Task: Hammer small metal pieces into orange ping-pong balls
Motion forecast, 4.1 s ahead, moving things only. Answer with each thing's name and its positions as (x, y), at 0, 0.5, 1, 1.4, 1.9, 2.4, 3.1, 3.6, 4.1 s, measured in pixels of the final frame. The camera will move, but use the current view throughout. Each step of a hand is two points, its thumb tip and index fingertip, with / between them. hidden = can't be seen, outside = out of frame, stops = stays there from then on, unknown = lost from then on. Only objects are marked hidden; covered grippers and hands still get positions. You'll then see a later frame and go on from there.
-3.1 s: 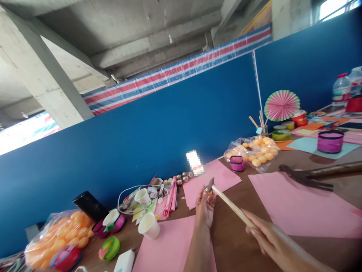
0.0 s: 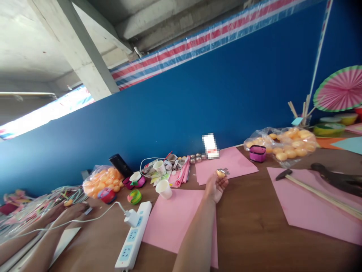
orange ping-pong ball with metal cap: (221, 174) (220, 174) (217, 174) (211, 174) (212, 174) stops
left hand: (176, 172)/(183, 174) (176, 172)/(183, 174) (173, 172)/(180, 174) (170, 172)/(175, 171) (172, 171)/(177, 171) (172, 171)/(178, 171) (177, 172)/(176, 168) stops

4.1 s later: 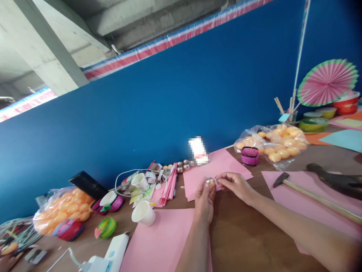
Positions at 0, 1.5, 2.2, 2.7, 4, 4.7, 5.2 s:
right hand: (180, 180)/(179, 182) (178, 185)/(179, 189) (178, 185)/(180, 190) (179, 185)/(179, 189) (178, 187)/(180, 184) (177, 185)/(175, 180) (177, 187)/(173, 180)

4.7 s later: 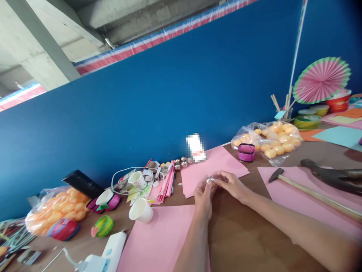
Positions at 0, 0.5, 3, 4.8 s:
orange ping-pong ball with metal cap: (210, 181) (210, 182) (185, 182) (226, 210)
left hand: (171, 182)/(168, 175) (165, 180)/(169, 177) (123, 182)/(127, 164) (170, 208)/(164, 196)

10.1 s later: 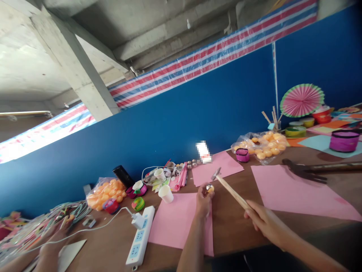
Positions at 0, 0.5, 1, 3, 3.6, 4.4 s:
small wooden-handled hammer: (238, 197) (238, 203) (239, 199) (298, 183) (250, 171) (250, 171)
right hand: (207, 209)/(208, 218) (204, 209)/(206, 219) (205, 209)/(208, 218) (262, 184)/(249, 178) unknown

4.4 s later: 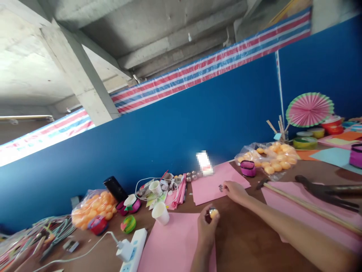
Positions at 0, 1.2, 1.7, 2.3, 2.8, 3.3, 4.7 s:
orange ping-pong ball with metal cap: (214, 214) (227, 215) (206, 192) (206, 187) (210, 193) stops
left hand: (178, 215)/(173, 205) (199, 235)/(194, 214) (176, 208)/(172, 191) (181, 195)/(174, 186) (184, 198)/(178, 189) stops
right hand: (188, 189)/(185, 192) (187, 195)/(184, 196) (185, 196)/(183, 195) (186, 192)/(184, 192) (185, 195)/(185, 197) (183, 196)/(183, 198) (184, 196)/(184, 200)

